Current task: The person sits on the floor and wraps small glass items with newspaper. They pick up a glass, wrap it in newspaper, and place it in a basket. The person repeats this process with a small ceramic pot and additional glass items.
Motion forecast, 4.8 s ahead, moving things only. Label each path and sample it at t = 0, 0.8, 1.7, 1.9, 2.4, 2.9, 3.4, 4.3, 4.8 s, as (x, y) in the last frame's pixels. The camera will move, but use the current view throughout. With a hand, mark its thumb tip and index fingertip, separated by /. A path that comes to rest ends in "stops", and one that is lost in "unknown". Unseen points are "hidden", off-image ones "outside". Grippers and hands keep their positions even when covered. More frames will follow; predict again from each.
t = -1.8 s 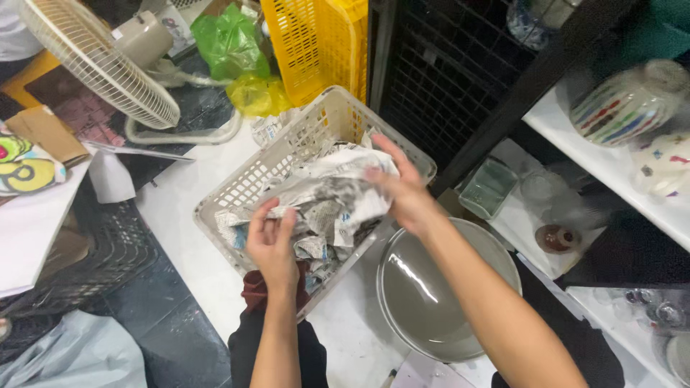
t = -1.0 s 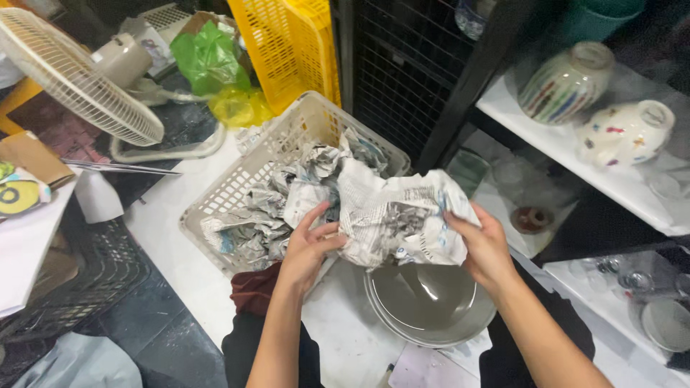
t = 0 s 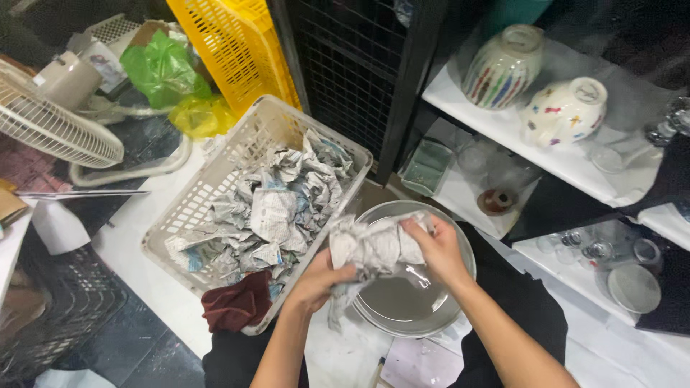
small brown ceramic pot: (496, 200) (491, 199) (488, 197) (485, 184) (422, 232) (363, 274) (362, 270) (348, 265) (346, 264)
crumpled newspaper sheet: (374, 250) (364, 269) (389, 268) (382, 260) (362, 266) (343, 248) (335, 244) (349, 239) (339, 244)
left hand: (358, 268)/(361, 240) (352, 266)/(361, 253) (381, 284)/(386, 263) (374, 278)/(379, 252) (346, 277)/(355, 247) (326, 240)/(352, 240) (354, 273)/(352, 246) (349, 286)/(349, 251) (351, 274)/(352, 255)
right hand: (405, 226)/(400, 223) (464, 207)/(498, 184) (463, 195)/(490, 188) (489, 181)/(480, 185) (447, 218)/(410, 216) (367, 305)/(362, 256) (361, 297)/(359, 248) (392, 257)/(382, 246) (398, 271)/(376, 247)

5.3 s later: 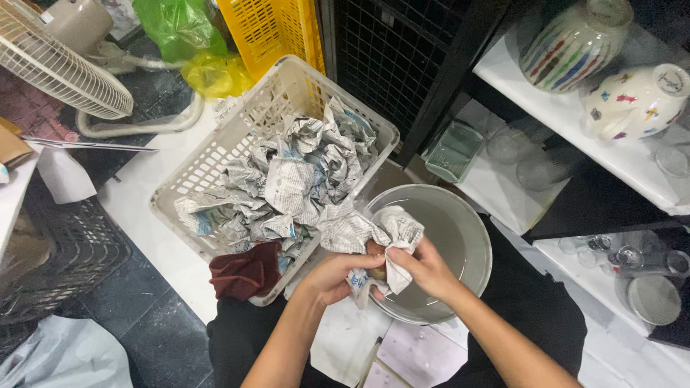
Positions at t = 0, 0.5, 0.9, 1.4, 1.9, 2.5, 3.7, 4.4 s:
small brown ceramic pot: (376, 260) (386, 252) (412, 235) (406, 239) (394, 243) (391, 248) (386, 249) (365, 235)
crumpled newspaper sheet: (370, 239) (381, 242) (405, 222) (400, 229) (386, 233) (387, 235) (391, 225) (370, 212)
left hand: (381, 256)/(392, 254) (371, 247)/(387, 240) (386, 277)/(390, 236) (392, 272)/(389, 253) (379, 253)/(376, 236) (402, 276)/(396, 251) (398, 264)/(358, 215) (382, 249)/(376, 229)
right hand: (392, 252)/(390, 231) (405, 237)/(393, 237) (439, 221)/(420, 219) (429, 226)/(412, 223) (412, 230)/(402, 225) (407, 229)/(396, 227) (399, 235)/(397, 226) (406, 247)/(400, 221)

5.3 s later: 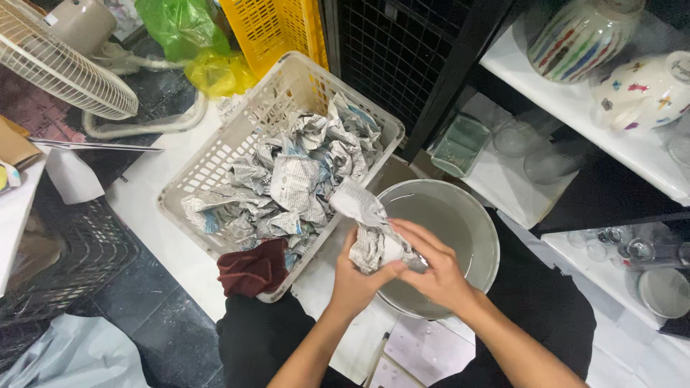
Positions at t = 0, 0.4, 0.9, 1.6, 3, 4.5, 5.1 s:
crumpled newspaper sheet: (375, 235) (391, 238) (393, 248) (388, 260) (403, 253) (393, 260) (394, 259)
left hand: (397, 267)/(379, 230) (397, 276)/(396, 242) (378, 255)/(382, 235) (373, 273)/(385, 246) (402, 277)/(407, 239) (384, 258)/(392, 226) (381, 239)/(383, 216)
right hand: (397, 268)/(393, 226) (396, 270)/(403, 224) (395, 284)/(402, 235) (394, 295)/(397, 234) (397, 275)/(408, 250) (401, 239)/(386, 237) (402, 235)/(390, 244)

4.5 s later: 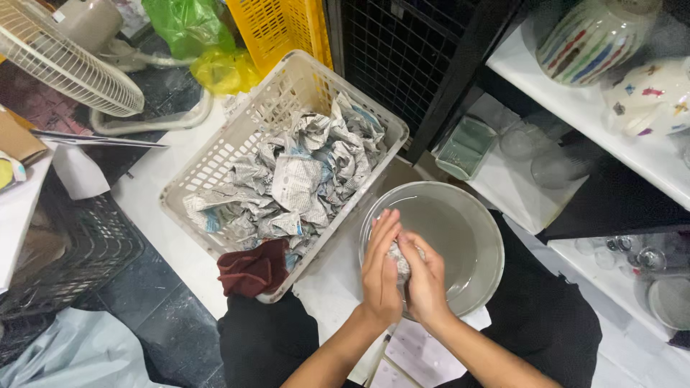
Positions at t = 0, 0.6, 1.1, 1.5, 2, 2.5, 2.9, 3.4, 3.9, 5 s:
crumpled newspaper sheet: (398, 260) (399, 259) (332, 240) (305, 217) (200, 191) (221, 191) stops
newspaper sheet with blue headline: (295, 182) (295, 182) (295, 182) (295, 182) (295, 182) (295, 182) (295, 182) (293, 179) (350, 194) (432, 251)
left hand: (388, 257)/(397, 225) (386, 238)/(388, 215) (316, 219)/(333, 218) (319, 216)/(303, 203) (223, 191)/(189, 169) (243, 192)/(212, 178) (254, 204)/(228, 182) (312, 189)/(268, 149) (357, 238)/(367, 224) (417, 255)/(417, 228)
right hand: (405, 239)/(391, 236) (407, 234)/(394, 244) (339, 233)/(327, 228) (319, 195)/(303, 189) (289, 206)/(284, 196) (299, 226)/(298, 214) (298, 209)/(301, 189) (357, 210)/(354, 196) (365, 198)/(365, 184) (461, 253)/(451, 248)

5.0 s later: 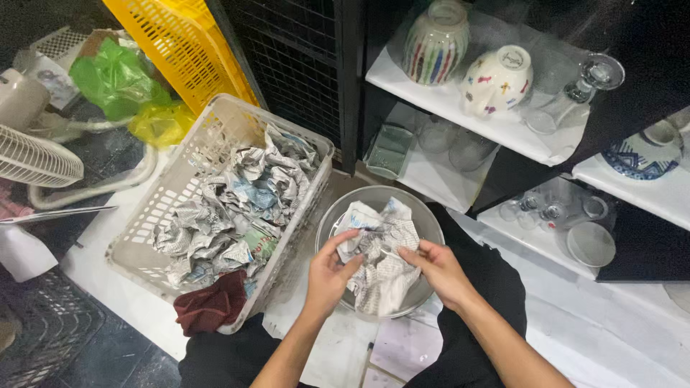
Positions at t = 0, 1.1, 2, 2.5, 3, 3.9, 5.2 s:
newspaper sheet with blue headline: (378, 254) (374, 237) (491, 259) (497, 269) (490, 259) (356, 258) (340, 274)
small clear stemmed glass: hidden hidden hidden hidden hidden (372, 233) (351, 259)
left hand: (361, 261)/(357, 236) (349, 264)/(336, 223) (473, 263)/(465, 214) (480, 278)/(476, 222) (476, 277)/(477, 222) (351, 286)/(330, 226) (313, 255)/(322, 244)
right hand: (402, 251)/(395, 248) (425, 270)/(417, 227) (532, 256)/(532, 246) (481, 204)/(498, 191) (507, 190)/(520, 170) (379, 228)/(370, 214) (365, 263)/(361, 244)

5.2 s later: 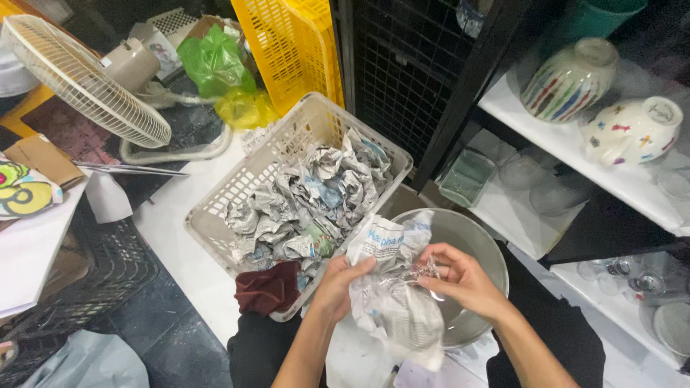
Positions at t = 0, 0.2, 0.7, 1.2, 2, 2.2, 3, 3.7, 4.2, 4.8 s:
newspaper sheet with blue headline: (395, 286) (376, 255) (393, 281) (396, 286) (387, 291) (386, 291) (391, 305) (388, 294) (394, 286) (394, 286)
small clear stemmed glass: (410, 274) (413, 273) (402, 273) (388, 277) (379, 267) (379, 268) hidden hidden hidden hidden
left hand: (373, 262)/(381, 253) (367, 279)/(368, 249) (372, 297)/(387, 262) (386, 285)/(389, 266) (384, 277)/(382, 261) (385, 279)/(383, 262) (388, 286)/(389, 274) (381, 276)/(384, 263) (375, 277)/(366, 274) (376, 280)/(385, 272)
right hand: (423, 282)/(422, 261) (428, 279)/(430, 261) (418, 276)/(417, 263) (407, 283)/(421, 241) (430, 259)/(425, 260) (427, 268)/(421, 259) (417, 293)/(410, 289) (415, 290)/(413, 295) (406, 287)/(406, 260) (413, 282)/(406, 268)

